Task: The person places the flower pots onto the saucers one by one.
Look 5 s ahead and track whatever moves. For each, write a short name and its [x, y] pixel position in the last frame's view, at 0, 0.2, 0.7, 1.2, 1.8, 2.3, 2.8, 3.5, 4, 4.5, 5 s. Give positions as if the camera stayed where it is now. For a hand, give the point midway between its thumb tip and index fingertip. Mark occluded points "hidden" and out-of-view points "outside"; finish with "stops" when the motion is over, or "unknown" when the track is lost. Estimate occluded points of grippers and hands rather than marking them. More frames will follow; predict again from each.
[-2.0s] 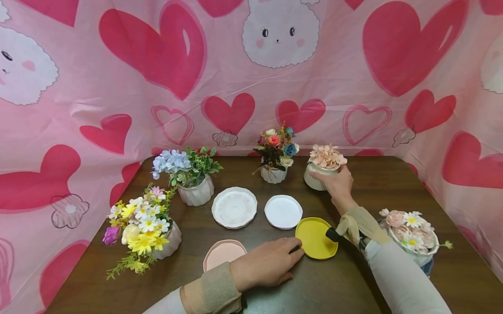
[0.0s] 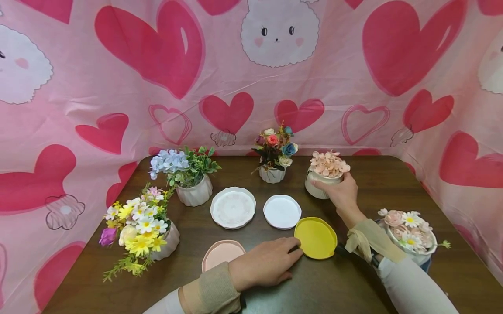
cream pot with peach flowers: [326, 174] [327, 176] [328, 180] [329, 181] [329, 184] [330, 187] [330, 189] [328, 190] [329, 194] [329, 198] [330, 202]

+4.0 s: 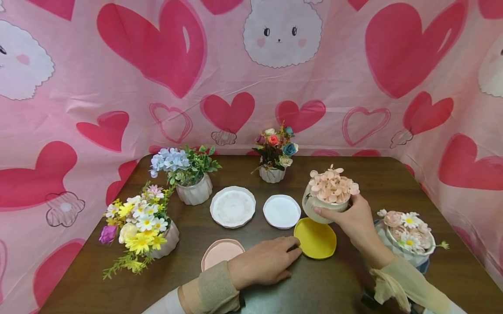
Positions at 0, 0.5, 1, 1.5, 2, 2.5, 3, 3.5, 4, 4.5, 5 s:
cream pot with peach flowers: [329, 194] [329, 198] [330, 202] [331, 206] [330, 211] [330, 216] [328, 220] [328, 222] [326, 224] stops
right hand: [330, 196] [331, 201] [331, 205] [333, 209] [332, 214] [332, 220] [330, 224] [330, 225] [328, 226] stops

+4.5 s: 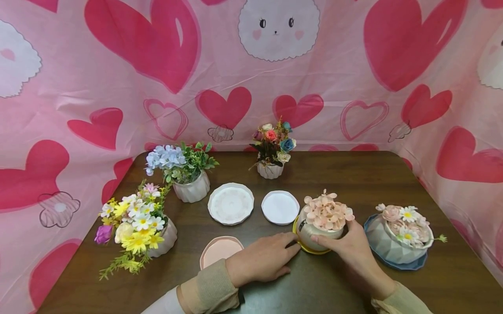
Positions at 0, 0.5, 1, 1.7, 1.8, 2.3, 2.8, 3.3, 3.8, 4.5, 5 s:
right hand: [326, 224] [324, 224] [324, 226] [322, 226] [322, 226] [321, 226] [321, 227] [323, 227] [322, 227] [324, 228] [334, 238]

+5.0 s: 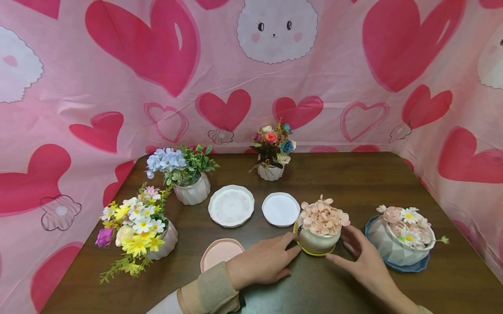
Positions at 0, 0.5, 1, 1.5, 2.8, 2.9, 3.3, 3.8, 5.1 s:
cream pot with peach flowers: [321, 225] [321, 225] [321, 225] [322, 225] [344, 201] [345, 201] [347, 197] stops
yellow saucer: [314, 236] [314, 236] [314, 236] [315, 236] [337, 213] [337, 212] [339, 208] stops
left hand: [297, 263] [297, 263] [297, 264] [298, 264] [321, 235] [322, 234] [325, 232] [325, 230] [264, 187]
right hand: [335, 240] [341, 257] [331, 266] [332, 265] [348, 241] [348, 240] [349, 236] [349, 234] [305, 237]

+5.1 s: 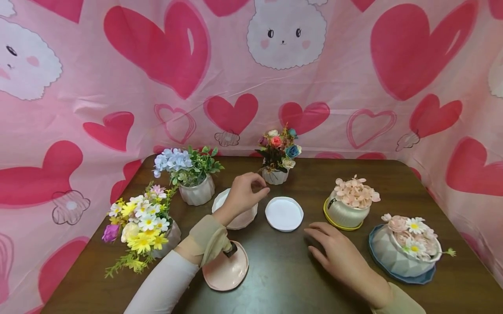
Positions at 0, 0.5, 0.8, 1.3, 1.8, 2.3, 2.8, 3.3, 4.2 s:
small white saucer: [284, 214] [284, 214] [284, 214] [284, 214] [285, 214] [286, 218] [290, 222] stops
left hand: [268, 191] [263, 171] [265, 167] [273, 166] [280, 165] [279, 163] [279, 161] [273, 158] [278, 161]
right hand: [308, 242] [294, 242] [293, 243] [293, 244] [295, 243] [298, 245] [303, 250] stops

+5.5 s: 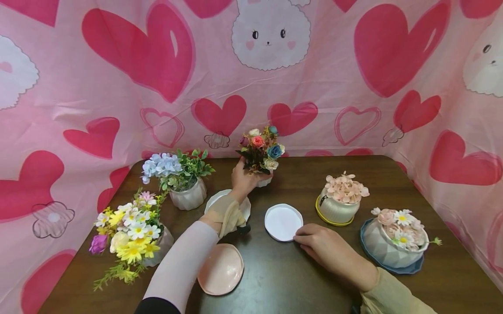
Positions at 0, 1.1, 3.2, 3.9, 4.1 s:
small white pot with multicolored roses: hidden [258, 157] [268, 162] [271, 165] [271, 166]

